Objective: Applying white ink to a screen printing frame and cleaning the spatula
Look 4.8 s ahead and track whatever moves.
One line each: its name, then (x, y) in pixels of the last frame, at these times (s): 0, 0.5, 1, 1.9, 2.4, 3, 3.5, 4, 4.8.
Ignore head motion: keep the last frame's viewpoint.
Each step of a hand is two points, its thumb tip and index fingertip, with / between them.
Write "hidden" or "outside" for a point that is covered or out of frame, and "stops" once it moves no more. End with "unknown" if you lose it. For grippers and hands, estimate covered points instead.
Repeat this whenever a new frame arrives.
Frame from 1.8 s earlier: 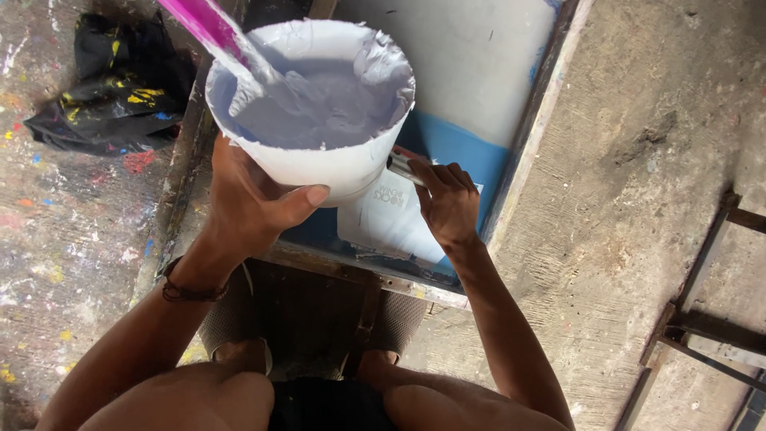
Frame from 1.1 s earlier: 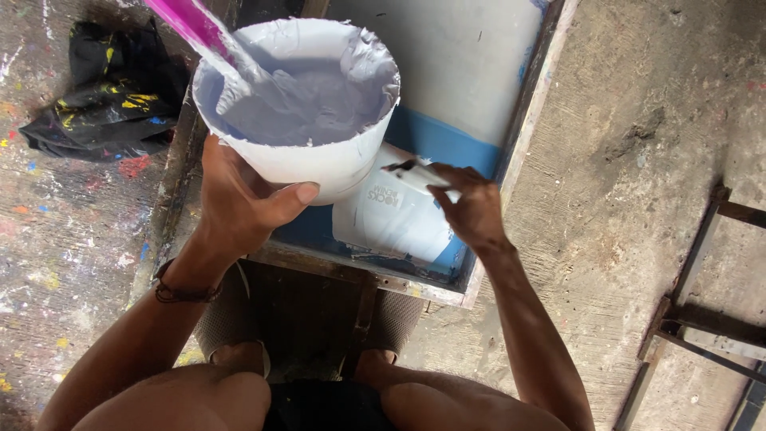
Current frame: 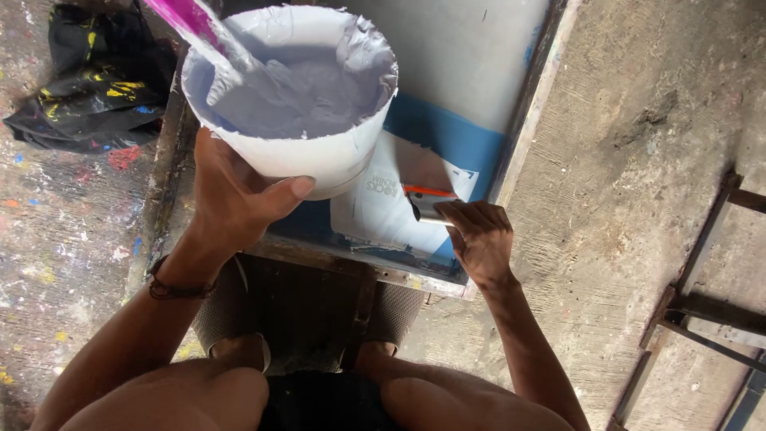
white ink tub with pink spatula: (292, 102) (290, 103) (287, 106) (294, 110) (290, 110) (287, 110) (283, 106) (282, 109) (283, 119)
metal squeegee with red blade: (431, 205) (422, 243) (456, 179) (410, 159) (414, 150) (481, 176) (450, 181) (471, 181) (425, 269)
right hand: (446, 214)/(438, 205) (437, 244)/(431, 241) (469, 181)/(469, 177) (424, 167)/(419, 153) (426, 151)/(424, 145) (494, 179)/(499, 169) (464, 186)/(459, 182) (485, 178)/(485, 174) (433, 281)/(431, 268)

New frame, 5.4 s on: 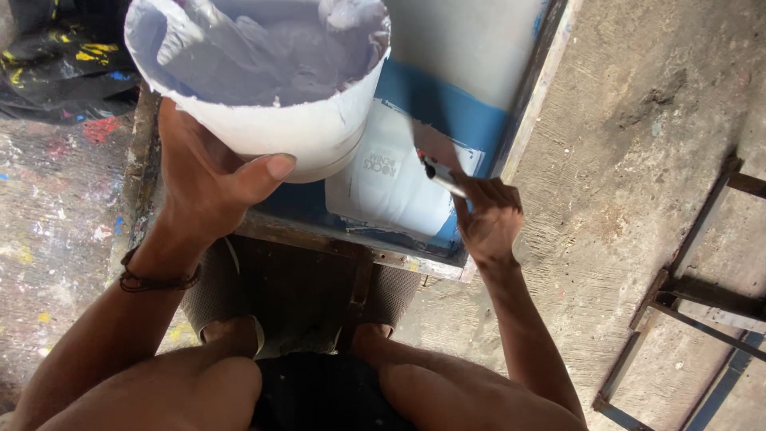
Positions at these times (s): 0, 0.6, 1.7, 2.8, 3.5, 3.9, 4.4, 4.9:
white ink tub with pink spatula: (261, 78) (262, 85) (255, 76) (261, 76) (326, 109) (333, 120) (324, 120) (300, 107)
metal squeegee with red blade: (444, 177) (399, 247) (441, 173) (419, 221) (561, 153) (506, 147) (493, 142) (442, 154)
left hand: (282, 168)/(224, 74) (281, 169)/(226, 78) (278, 162)/(221, 67) (277, 162)/(230, 60) (306, 199)/(273, 63) (306, 207)/(279, 76) (299, 212)/(277, 75) (289, 199)/(267, 89)
right hand: (459, 177)/(453, 171) (406, 257)/(403, 250) (456, 176)/(451, 172) (435, 228)/(428, 217) (535, 199)/(666, 177) (486, 176)/(557, 177) (492, 162)/(517, 154) (457, 162)/(447, 158)

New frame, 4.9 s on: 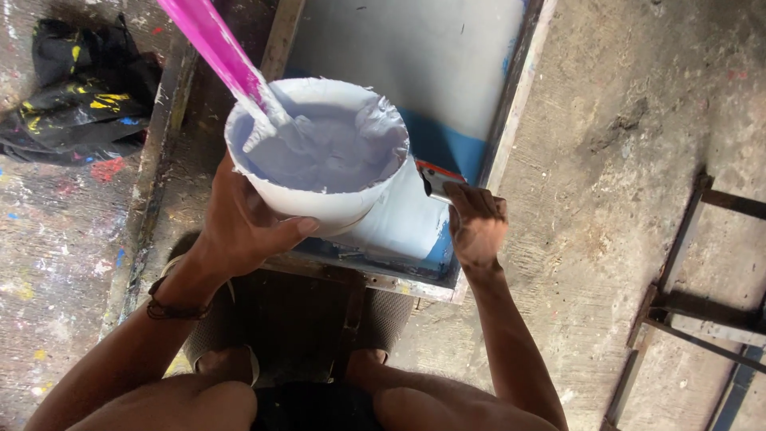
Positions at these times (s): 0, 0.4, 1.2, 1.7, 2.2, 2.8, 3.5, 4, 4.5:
white ink tub with pink spatula: (318, 153) (318, 150) (318, 155) (315, 144) (334, 141) stops
metal squeegee with red blade: (440, 183) (425, 201) (460, 178) (420, 250) (384, 244) (374, 236) (377, 231) (366, 259) (375, 255)
left hand: (309, 234)/(289, 137) (307, 230)/(283, 136) (310, 233)/(288, 143) (308, 226)/(285, 136) (324, 224)/(302, 125) (321, 225)/(294, 126) (319, 227)/(294, 123) stops
right hand: (454, 190)/(445, 187) (445, 206)/(436, 198) (480, 176)/(473, 172) (433, 259)/(428, 256) (386, 249)/(386, 251) (377, 241)/(375, 235) (385, 234)/(376, 227) (374, 261)/(366, 259) (385, 255)/(379, 253)

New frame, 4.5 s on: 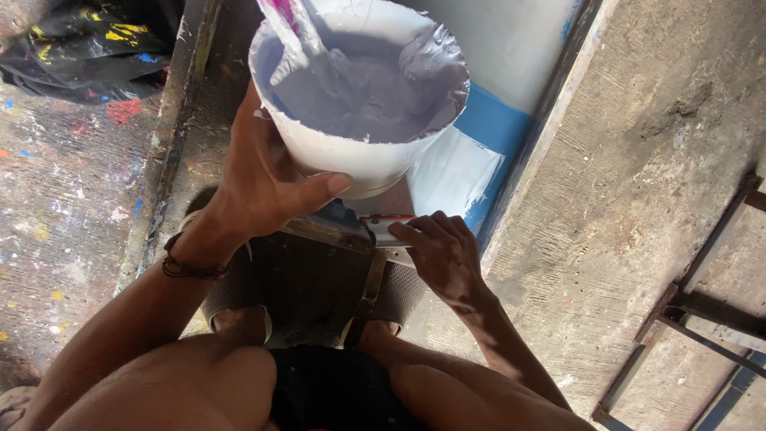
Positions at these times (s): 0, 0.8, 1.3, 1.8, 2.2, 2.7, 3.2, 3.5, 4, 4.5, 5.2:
white ink tub with pink spatula: (359, 97) (346, 98) (349, 95) (348, 85) (339, 90) (336, 89) (327, 83) (327, 83) (327, 83) (322, 83) (309, 84)
metal squeegee with red blade: (389, 231) (423, 229) (391, 224) (402, 221) (435, 218) (424, 227) (449, 203) (428, 207) (453, 201) (438, 222) (478, 176)
left hand: (340, 191)/(315, 67) (332, 193)/(310, 78) (333, 190)/(312, 78) (335, 184)/(310, 66) (328, 187)/(304, 71) (323, 186)/(300, 75) (316, 180)/(278, 81) (317, 181)/(278, 79) (316, 181)/(278, 80) (313, 179)/(278, 77) (308, 178)/(269, 75)
right hand: (400, 233)/(394, 230) (436, 236)/(428, 228) (395, 235)/(387, 230) (446, 247)/(432, 213) (451, 227)/(445, 218) (437, 232)/(431, 224) (463, 210)/(460, 202) (441, 216)/(434, 211) (464, 206)/(463, 198) (452, 221)/(443, 212) (493, 179)/(490, 175)

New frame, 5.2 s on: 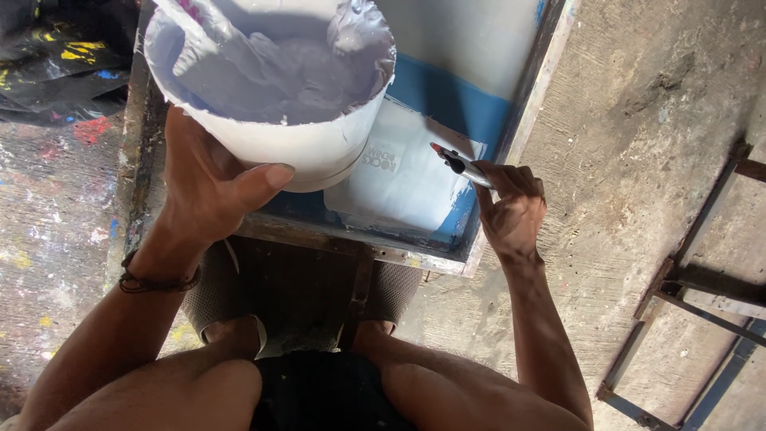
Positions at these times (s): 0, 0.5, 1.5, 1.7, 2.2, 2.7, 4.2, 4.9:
white ink tub with pink spatula: (273, 84) (274, 82) (263, 75) (263, 75) (260, 57) (307, 102) (312, 121) (298, 107)
metal squeegee with red blade: (463, 168) (447, 193) (398, 226) (379, 214) (397, 181) (557, 94) (512, 87) (477, 98)
left hand: (280, 180)/(230, 78) (281, 179)/(231, 85) (273, 166)/(230, 65) (270, 164)/(223, 60) (271, 167)/(221, 54) (293, 197)/(251, 42) (305, 196)/(269, 83) (298, 192)/(249, 56)
right hand: (478, 170)/(475, 166) (463, 192)/(455, 187) (413, 235)/(409, 219) (393, 220)/(385, 203) (417, 188)/(412, 155) (540, 148)/(642, 124) (494, 120)/(561, 95) (468, 127)/(508, 108)

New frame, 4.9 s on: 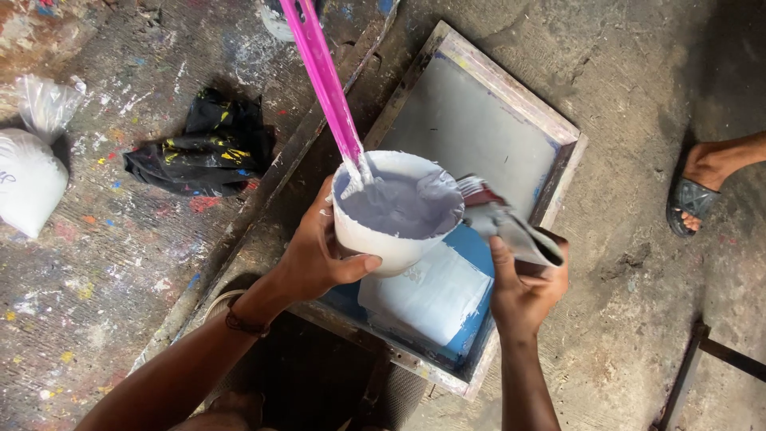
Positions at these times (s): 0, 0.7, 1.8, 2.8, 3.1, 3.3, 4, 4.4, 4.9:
white ink tub with pink spatula: (395, 211) (402, 217) (405, 245) (433, 288) (436, 298) (439, 299) (434, 273) (441, 302) (446, 279)
metal squeegee with red blade: (505, 223) (515, 241) (569, 229) (580, 259) (563, 248) (550, 248) (512, 272) (530, 262) (492, 240)
left hand: (384, 266)/(369, 174) (380, 271)/(377, 188) (379, 294)/(384, 209) (408, 330)/(420, 245) (410, 339)/(424, 256) (414, 337)/(427, 257) (409, 321)/(421, 235) (416, 342)/(430, 260) (421, 323)/(432, 235)
right hand: (497, 241)/(528, 234) (504, 250)/(536, 250) (565, 243)/(634, 189) (603, 212)/(579, 164) (590, 204)/(559, 156) (585, 206)/(544, 158) (517, 222)/(481, 205) (550, 221)/(499, 179) (531, 233)/(484, 195)

